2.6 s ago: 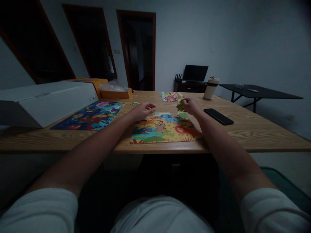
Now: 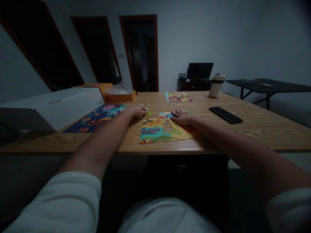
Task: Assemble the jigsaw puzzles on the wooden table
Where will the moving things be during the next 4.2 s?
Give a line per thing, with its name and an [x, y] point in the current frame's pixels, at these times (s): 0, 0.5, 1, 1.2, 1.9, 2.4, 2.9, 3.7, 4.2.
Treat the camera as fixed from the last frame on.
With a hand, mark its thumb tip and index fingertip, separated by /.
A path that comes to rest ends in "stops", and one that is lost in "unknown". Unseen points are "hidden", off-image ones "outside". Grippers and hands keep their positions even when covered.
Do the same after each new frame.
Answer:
yellow and blue jigsaw piece: hidden [149, 115] [147, 114] [147, 112] [166, 118] [168, 125] hidden hidden hidden
left hand: [147, 114]/[147, 113] [149, 118]/[149, 116] [145, 116]/[148, 111] [146, 111]/[148, 107] [163, 117]/[168, 116] [172, 130]/[173, 128] unknown
right hand: [170, 118]/[170, 113] [183, 104]/[182, 102] [183, 103]/[183, 103] [183, 105]/[181, 105] [169, 115]/[167, 114] [182, 110]/[181, 113] [181, 112]/[180, 114] [181, 113]/[179, 115] [173, 117]/[173, 113]

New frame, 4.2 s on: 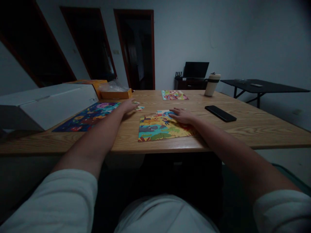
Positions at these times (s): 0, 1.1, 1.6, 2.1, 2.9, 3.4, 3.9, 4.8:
pale multicolored jigsaw piece: [140, 107] [153, 113] [155, 113] hidden hidden hidden hidden hidden
light green jigsaw piece: [136, 103] [136, 103] [136, 103] [140, 107] [147, 113] [146, 113] hidden hidden
right hand: [170, 116]/[169, 111] [170, 115]/[170, 113] [170, 115]/[169, 113] [170, 116]/[170, 113] [170, 116]/[170, 114] [173, 112]/[172, 112] [213, 110]/[219, 110] [208, 111]/[219, 110]

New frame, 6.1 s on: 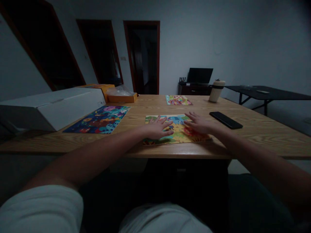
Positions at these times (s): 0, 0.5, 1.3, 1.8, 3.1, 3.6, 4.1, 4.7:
jungle animal jigsaw puzzle: [175, 129] [172, 128] [172, 128] [172, 128] [150, 107] [150, 103] [151, 99] [151, 99]
farm jigsaw puzzle with red barn: [178, 100] [178, 100] [178, 100] [178, 100] [178, 100] [178, 102] [182, 123] [172, 136]
left hand: [172, 132]/[171, 122] [159, 141]/[165, 131] [153, 192]/[152, 176] [159, 190]/[167, 186] [161, 109]/[155, 106] unknown
right hand: [185, 122]/[186, 114] [192, 146]/[185, 130] [203, 193]/[206, 177] [203, 193]/[207, 178] [180, 105]/[180, 103] [176, 101]/[178, 100] [175, 127]/[177, 120] [170, 158]/[160, 144]

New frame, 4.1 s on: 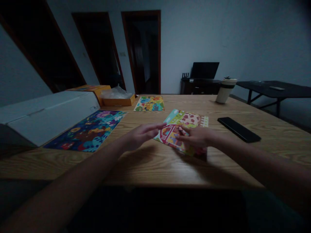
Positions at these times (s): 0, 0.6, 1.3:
farm jigsaw puzzle with red barn: [185, 131] [173, 153] [174, 143]
dark-backed clump of jigsaw pieces: hidden [161, 185] [172, 114]
left hand: [158, 134]/[166, 127] [150, 187]/[156, 178] [160, 124]/[158, 116]
right hand: [177, 138]/[179, 127] [171, 184]/[158, 164] [171, 117]/[170, 118]

